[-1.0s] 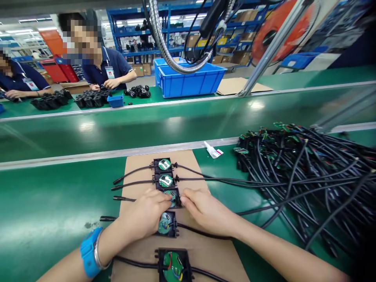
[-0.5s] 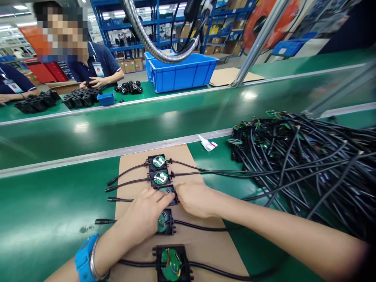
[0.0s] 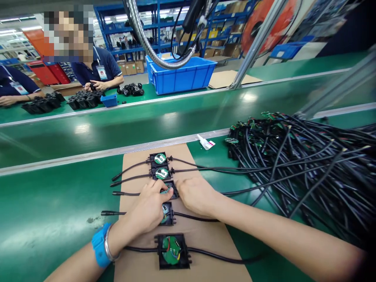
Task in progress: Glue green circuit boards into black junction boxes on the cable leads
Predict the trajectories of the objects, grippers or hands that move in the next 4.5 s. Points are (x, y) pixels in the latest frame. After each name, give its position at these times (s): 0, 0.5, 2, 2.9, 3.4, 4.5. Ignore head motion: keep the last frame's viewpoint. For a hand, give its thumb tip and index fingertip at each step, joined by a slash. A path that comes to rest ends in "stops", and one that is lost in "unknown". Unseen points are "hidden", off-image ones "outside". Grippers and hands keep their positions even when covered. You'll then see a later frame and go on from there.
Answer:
black junction box with green circuit board and cables: (169, 190) (171, 199) stops
left hand: (162, 202)/(176, 197) (146, 176)/(149, 175) (150, 176)/(153, 174) (157, 182)/(165, 180) (160, 184)/(168, 179) (156, 183)/(168, 174)
right hand: (182, 193)/(184, 195) (180, 169)/(176, 169) (173, 180)/(170, 179) (177, 172)/(174, 175) (177, 175)/(173, 179) (175, 171)/(173, 174)

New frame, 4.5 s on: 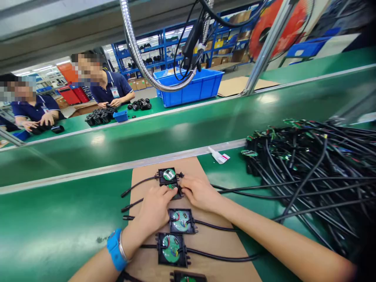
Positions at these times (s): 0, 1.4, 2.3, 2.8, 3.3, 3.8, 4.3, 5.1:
left hand: (165, 201)/(176, 190) (165, 201)/(177, 194) (154, 176)/(155, 174) (159, 170)/(158, 172) (156, 175)/(158, 175) (155, 176)/(156, 180) (154, 176)/(155, 175) (163, 182)/(169, 181)
right hand: (184, 187)/(183, 191) (184, 191)/(181, 196) (187, 173)/(183, 170) (183, 176)/(181, 180) (172, 176)/(174, 181) (174, 181)/(172, 184) (174, 180)/(172, 183) (183, 181)/(181, 182)

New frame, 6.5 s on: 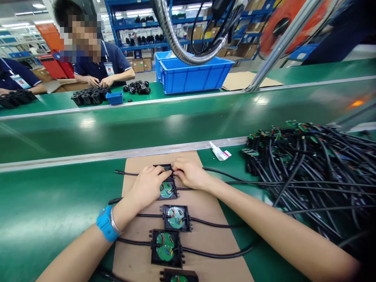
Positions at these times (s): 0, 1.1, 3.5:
black junction box with green circuit board and cables: (166, 170) (155, 173) hidden
left hand: (157, 180)/(170, 173) (148, 172)/(148, 175) outside
right hand: (176, 170)/(175, 174) (150, 180)/(155, 182) (86, 232)/(72, 227)

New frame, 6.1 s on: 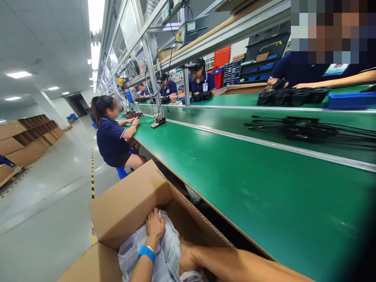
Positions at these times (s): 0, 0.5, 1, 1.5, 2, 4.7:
bunch of white wrapping bags: (154, 251) (159, 241) (220, 179) (289, 168) (308, 161) hidden
left hand: (163, 218)/(159, 212) (143, 197)/(141, 196) (181, 144)/(175, 141) (280, 176)/(273, 160) (328, 132)/(315, 133) outside

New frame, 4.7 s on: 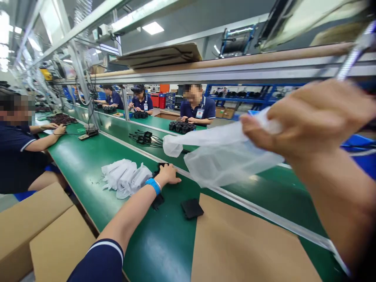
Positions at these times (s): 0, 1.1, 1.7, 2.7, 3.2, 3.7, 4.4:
bunch of white wrapping bags: (226, 153) (140, 180) (146, 163) (129, 149) (137, 133) (160, 112) (130, 147)
left hand: (184, 168)/(183, 164) (131, 191)/(136, 183) (120, 177)/(115, 172) unknown
right hand: (226, 130)/(236, 134) (129, 164)/(128, 162) (133, 128)/(139, 135) (125, 115)/(127, 118) (130, 89)/(133, 95) (133, 103)/(127, 99) (100, 117)/(102, 118)

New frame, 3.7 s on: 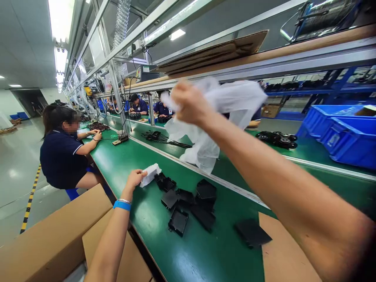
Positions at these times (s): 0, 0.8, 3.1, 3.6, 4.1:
bunch of white wrapping bags: (211, 118) (167, 155) hidden hidden hidden
right hand: (179, 109)/(171, 106) (141, 125)/(142, 126) unknown

